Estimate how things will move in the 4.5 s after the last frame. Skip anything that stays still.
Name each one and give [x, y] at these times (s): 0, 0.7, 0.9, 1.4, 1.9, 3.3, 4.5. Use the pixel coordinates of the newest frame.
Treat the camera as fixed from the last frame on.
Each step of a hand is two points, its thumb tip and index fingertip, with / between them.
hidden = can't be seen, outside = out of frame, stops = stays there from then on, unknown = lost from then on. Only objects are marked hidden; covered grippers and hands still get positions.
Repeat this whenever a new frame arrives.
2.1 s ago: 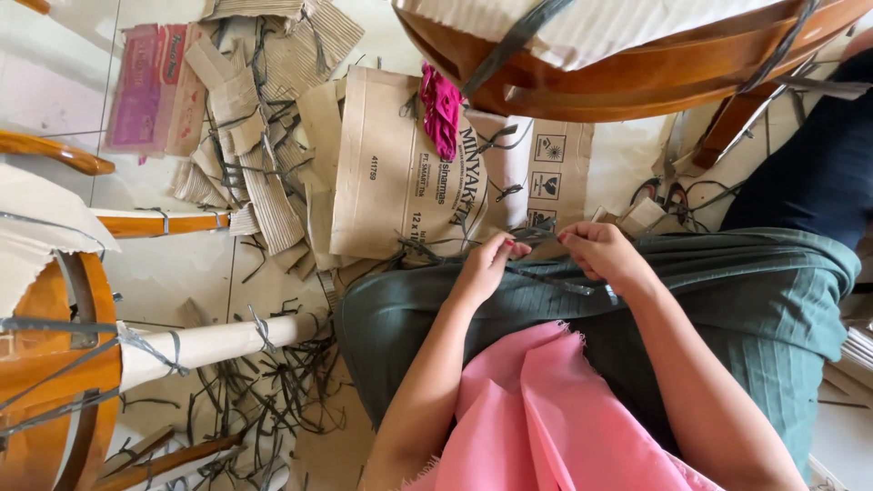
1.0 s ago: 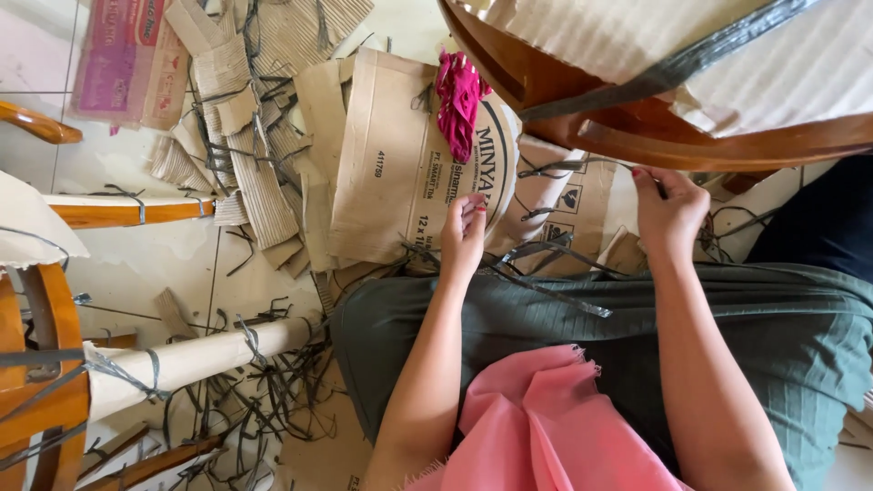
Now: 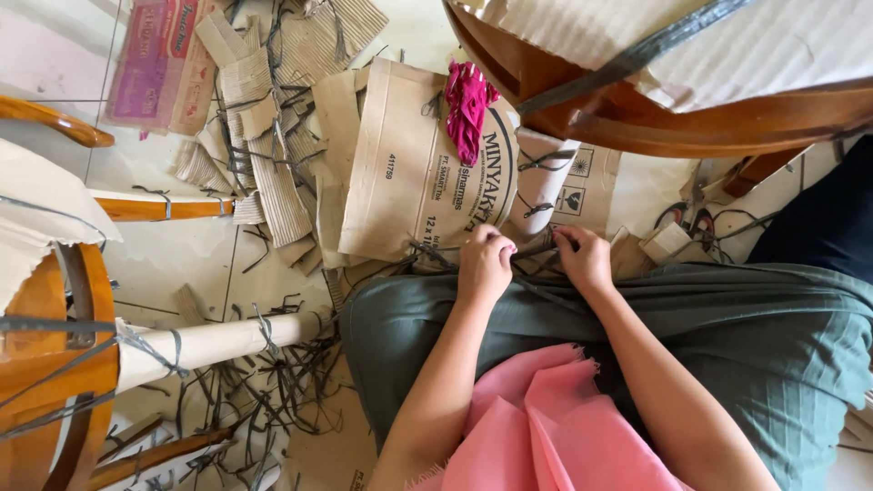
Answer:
left hand: [508, 248]/[510, 249] [533, 252]/[544, 245] [536, 250]/[545, 246] [524, 244]/[532, 240] [515, 239]/[513, 230] [526, 242]/[527, 255] [528, 238]/[544, 239]
right hand: [559, 233]/[555, 228] [536, 261]/[534, 255] [543, 254]/[536, 242] [543, 250]/[537, 248] [533, 250]/[527, 249] [551, 230]/[548, 227] [548, 239]/[545, 235]

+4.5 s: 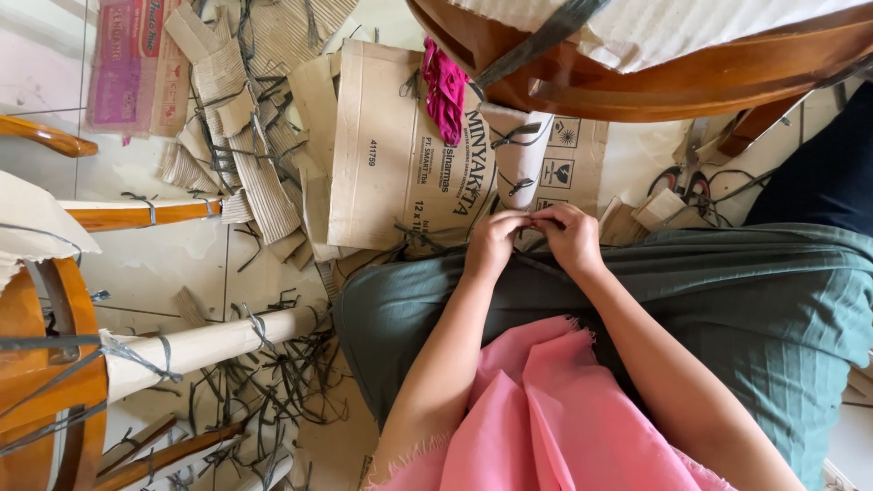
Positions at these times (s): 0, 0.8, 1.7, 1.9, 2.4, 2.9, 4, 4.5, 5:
wide dark grey plastic raffia strip: hidden hidden hidden hidden hidden hidden [539, 265] [559, 240] [594, 279]
left hand: [518, 217]/[534, 217] [517, 215]/[519, 210] [509, 224]/[503, 204] [511, 223]/[495, 204] [518, 220]/[501, 200] [517, 218]/[501, 210] [521, 253]/[519, 242] [546, 255]/[542, 252] [600, 268]/[595, 265]
right hand: [539, 216]/[535, 212] [536, 219]/[533, 214] [522, 217]/[524, 215] [524, 216]/[520, 217] [524, 216]/[524, 217] [534, 218]/[531, 213] [562, 265]/[559, 262] [552, 252]/[557, 257] [582, 313]/[582, 300]

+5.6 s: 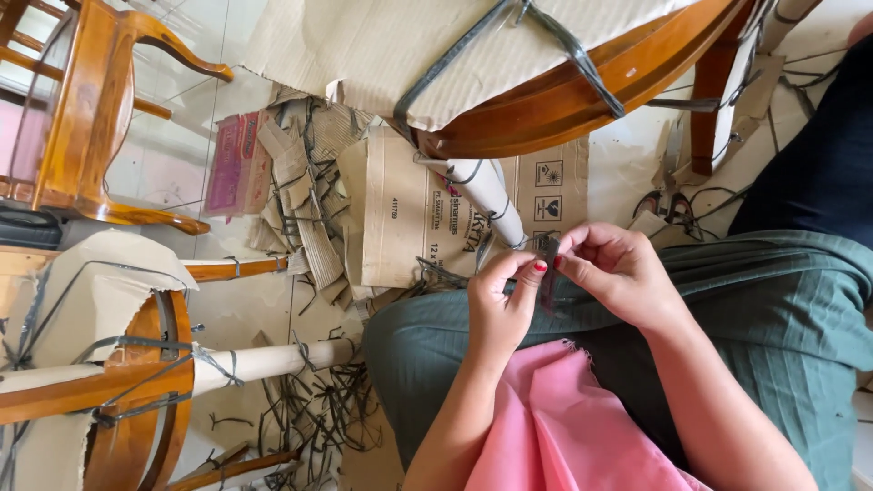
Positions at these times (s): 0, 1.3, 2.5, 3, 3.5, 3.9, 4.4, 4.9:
wide dark grey plastic raffia strip: [548, 270] [559, 300] [564, 323] [564, 328] [564, 323] [563, 321] [561, 318] [547, 303]
left hand: [541, 258]/[548, 260] [541, 268]/[539, 266] [539, 291]/[536, 286] [546, 276]/[531, 277] [535, 276]/[534, 279] [528, 275]/[528, 274] [532, 278]/[530, 264] [525, 282]/[516, 258]
right hand: [556, 262]/[554, 255] [560, 272]/[560, 270] [554, 280]/[555, 276] [541, 291]/[540, 282] [549, 286]/[550, 282] [554, 285]/[555, 281] [545, 285]/[548, 274] [540, 274]/[540, 269]

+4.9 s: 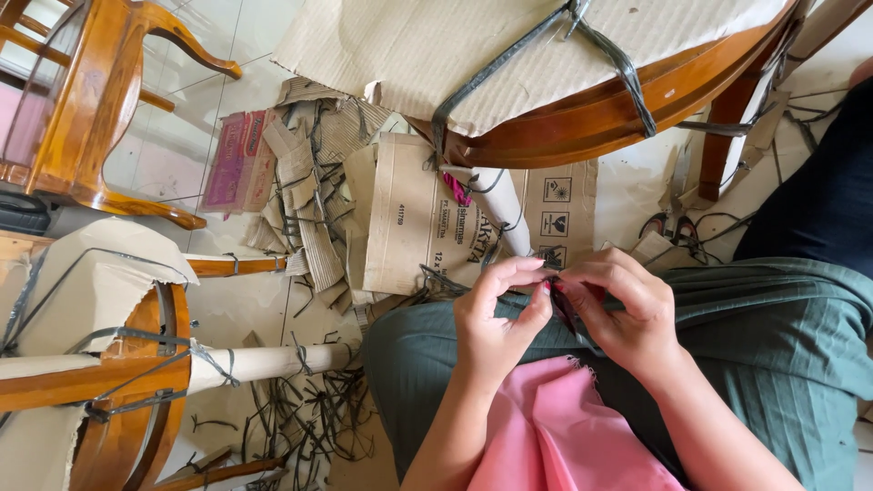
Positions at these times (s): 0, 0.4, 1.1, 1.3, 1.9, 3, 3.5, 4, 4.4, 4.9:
wide dark grey plastic raffia strip: [565, 308] [567, 307] [563, 279] [562, 279] [559, 283] [556, 291] [566, 280] [548, 255] [541, 276] [567, 273]
left hand: [544, 287]/[538, 261] [543, 286]/[539, 265] [557, 286]/[533, 254] [549, 282]/[528, 249] [542, 284]/[526, 248] [537, 282]/[516, 256] [520, 263]/[537, 274] [512, 263]/[508, 256] [476, 258]/[464, 247] [494, 262]/[501, 256]
right hand: [558, 280]/[559, 274] [565, 279]/[562, 277] [570, 276]/[564, 287] [568, 275]/[562, 283] [568, 273]/[564, 282] [569, 270]/[556, 281] [586, 258]/[585, 268] [605, 253]/[612, 250] [619, 250]/[615, 241] [583, 278]/[582, 284]

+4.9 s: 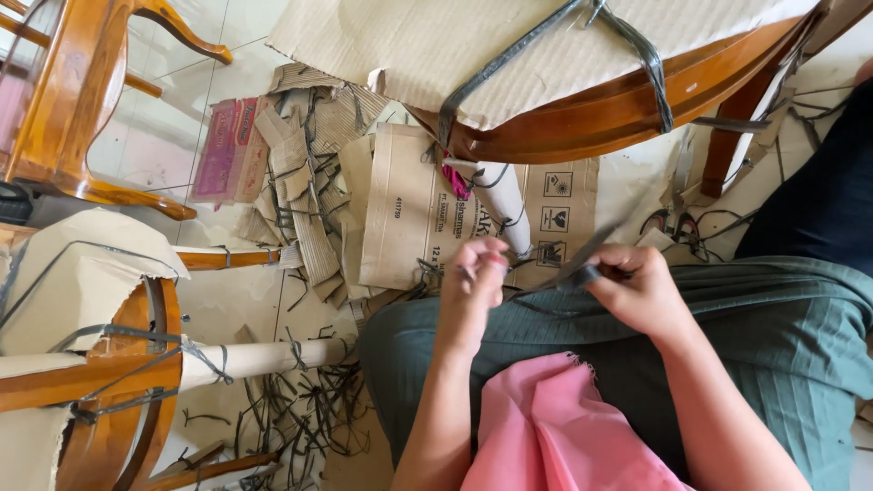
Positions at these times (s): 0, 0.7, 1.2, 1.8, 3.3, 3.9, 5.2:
wide dark grey plastic raffia strip: [570, 270] [534, 253] [524, 248] [544, 253] [559, 257] [597, 256] [553, 255]
left hand: [496, 258]/[503, 252] [484, 276]/[494, 287] [517, 268]/[513, 262] [544, 269]/[536, 270] [473, 245]/[488, 232] [455, 259]/[464, 257] [551, 276]/[546, 272]
right hand: [585, 275]/[584, 281] [599, 233]/[609, 253] [559, 236]/[548, 263] [543, 268]/[549, 261] [567, 250]/[566, 254] [594, 259]/[602, 267] [543, 305]/[553, 294]

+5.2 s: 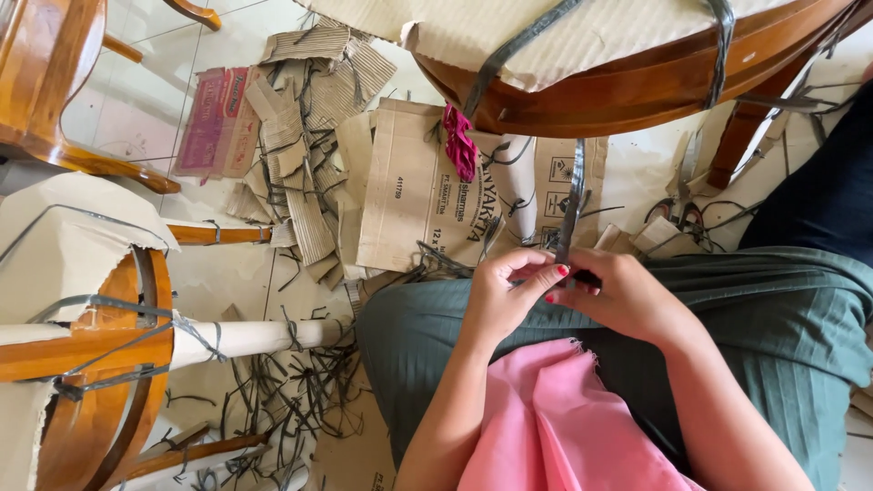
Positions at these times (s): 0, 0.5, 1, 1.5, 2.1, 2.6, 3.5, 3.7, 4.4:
wide dark grey plastic raffia strip: [565, 245] [556, 245] [570, 244] [574, 246] [576, 243] [542, 261] [541, 255] [542, 252] [546, 276]
left hand: [563, 267]/[557, 262] [549, 263]/[545, 259] [549, 262]/[552, 264] [556, 260]/[559, 261] [558, 262]/[554, 261] [547, 255]/[542, 251] [499, 247]/[506, 242] [486, 247]/[492, 241] [549, 297]/[548, 270]
right hand: [552, 296]/[561, 285] [558, 264]/[561, 258] [566, 265]/[562, 268] [568, 266]/[569, 264] [566, 262]/[570, 262] [545, 283]/[545, 267] [583, 264]/[576, 260] [583, 255]/[578, 252] [552, 276]/[568, 256]

